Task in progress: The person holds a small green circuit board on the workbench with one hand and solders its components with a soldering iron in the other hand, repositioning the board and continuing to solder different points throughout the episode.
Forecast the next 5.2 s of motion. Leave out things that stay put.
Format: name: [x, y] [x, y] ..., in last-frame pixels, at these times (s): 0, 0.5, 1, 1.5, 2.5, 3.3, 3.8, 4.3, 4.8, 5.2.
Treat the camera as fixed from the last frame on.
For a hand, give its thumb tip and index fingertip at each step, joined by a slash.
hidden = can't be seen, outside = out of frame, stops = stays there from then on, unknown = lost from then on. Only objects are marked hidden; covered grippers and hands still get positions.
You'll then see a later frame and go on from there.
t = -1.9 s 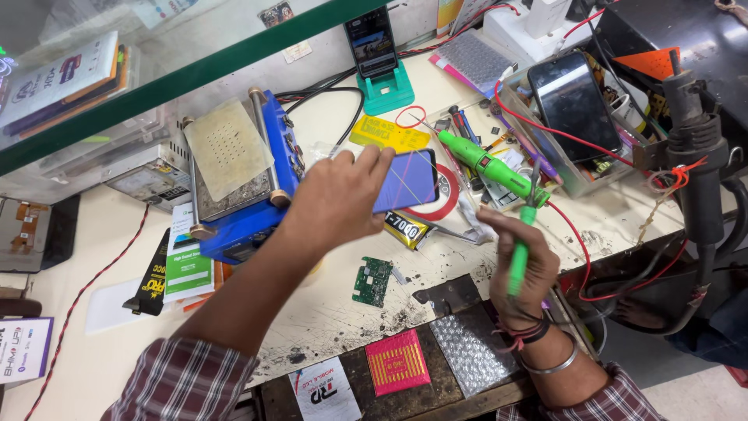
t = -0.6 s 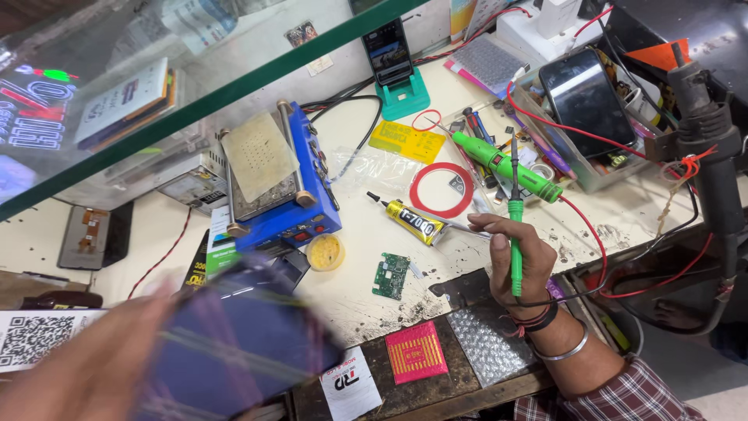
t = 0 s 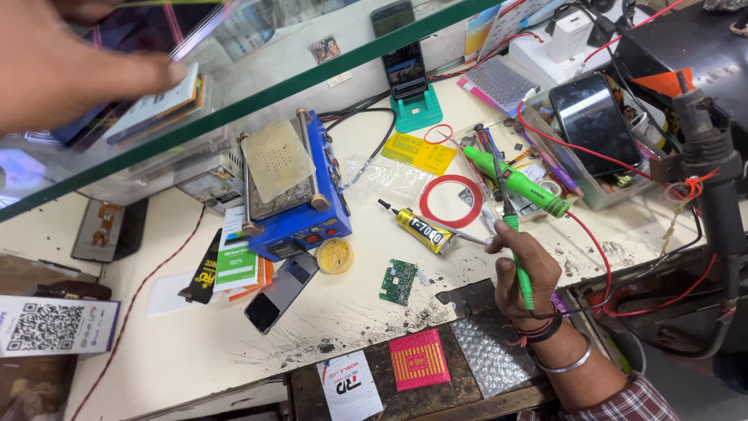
green soldering iron: [515, 246] [512, 248] [497, 255] [502, 264] [496, 282] [497, 269] [494, 263] [489, 259] stops
smartphone wrapped with rubber bands: [146, 47] [160, 67] hidden hidden hidden hidden hidden hidden hidden hidden
left hand: [185, 74]/[161, 47] [221, 69]/[205, 62] unknown
right hand: [500, 255]/[499, 222] [503, 261]/[503, 223] [488, 257]/[486, 230] [484, 261]/[485, 251] [481, 273]/[482, 276] [484, 263]/[480, 265] [480, 257]/[475, 258] [479, 252]/[474, 255] stops

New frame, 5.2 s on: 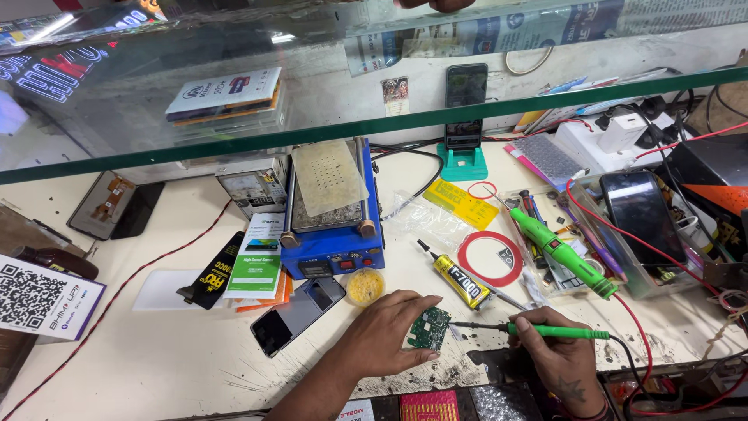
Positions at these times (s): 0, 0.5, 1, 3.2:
left hand: [436, 360]/[434, 298] [437, 360]/[435, 298] [437, 360]/[436, 298] outside

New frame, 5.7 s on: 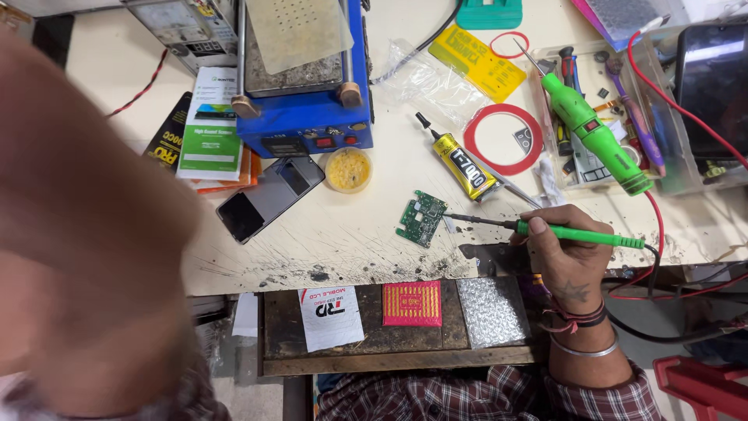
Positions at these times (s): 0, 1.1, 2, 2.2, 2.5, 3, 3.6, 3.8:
green soldering iron: [546, 230] [540, 215] [540, 203] [538, 206] stops
left hand: [273, 176]/[203, 170] [427, 243]/[437, 186] stops
right hand: [534, 219]/[528, 219] [531, 208]/[523, 205] [530, 194]/[523, 191] [530, 197]/[522, 196] [526, 202]/[517, 202] stops

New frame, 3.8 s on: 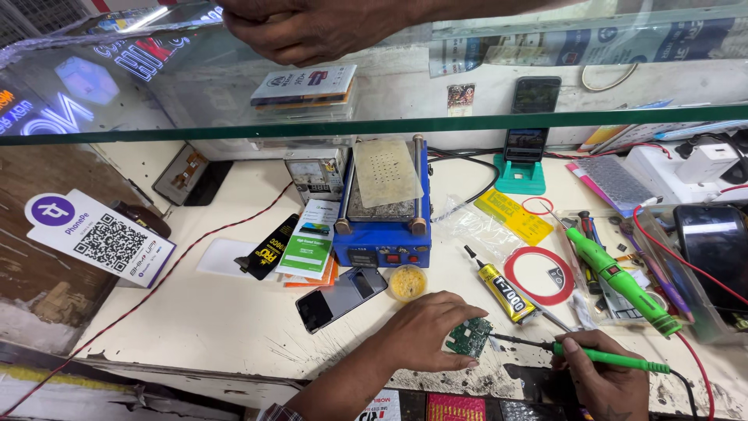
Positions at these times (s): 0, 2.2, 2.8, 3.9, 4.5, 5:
green soldering iron: [581, 353] [575, 351] [595, 370] [599, 380] [586, 363] [581, 362]
small green circuit board: [469, 337] [466, 335] [470, 349] [477, 360] [466, 345] [463, 342]
right hand: [568, 343]/[560, 341] [562, 339]/[554, 339] [582, 356]/[575, 355] [586, 365]/[584, 368] [573, 352]/[564, 352] [567, 349]/[559, 351]

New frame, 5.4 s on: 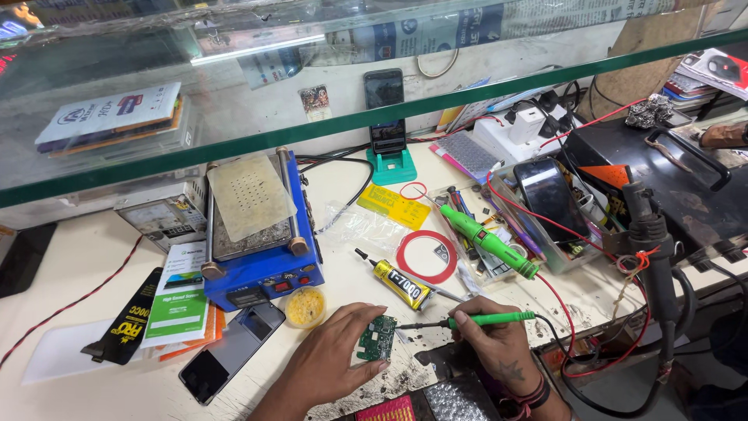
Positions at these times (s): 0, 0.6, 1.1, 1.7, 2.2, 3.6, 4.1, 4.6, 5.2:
green soldering iron: [471, 320] [476, 323] [485, 329] stops
small green circuit board: [375, 338] [381, 343] [388, 350] [389, 351] hidden [389, 352] stops
right hand: [458, 314]/[453, 318] [464, 318]/[459, 321] [471, 320]/[468, 322] stops

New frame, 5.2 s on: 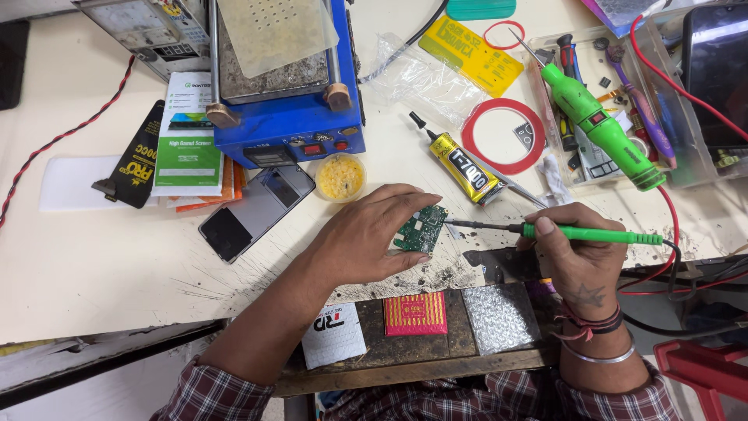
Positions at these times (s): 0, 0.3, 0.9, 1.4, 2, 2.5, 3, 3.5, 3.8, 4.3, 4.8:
green soldering iron: [553, 232] [553, 231] [553, 231] [550, 231] [546, 228] [543, 224] [541, 221] [540, 217] [537, 220] [547, 230] [555, 236]
right hand: [542, 219]/[534, 221] [542, 218]/[534, 220] [542, 219]/[534, 220] [537, 218]/[529, 218] [534, 216]/[525, 218] [529, 214]/[521, 215] [527, 212]/[519, 212] [527, 209]/[519, 210] [526, 212]/[517, 214] [535, 222]/[526, 222] [544, 224]/[537, 226]

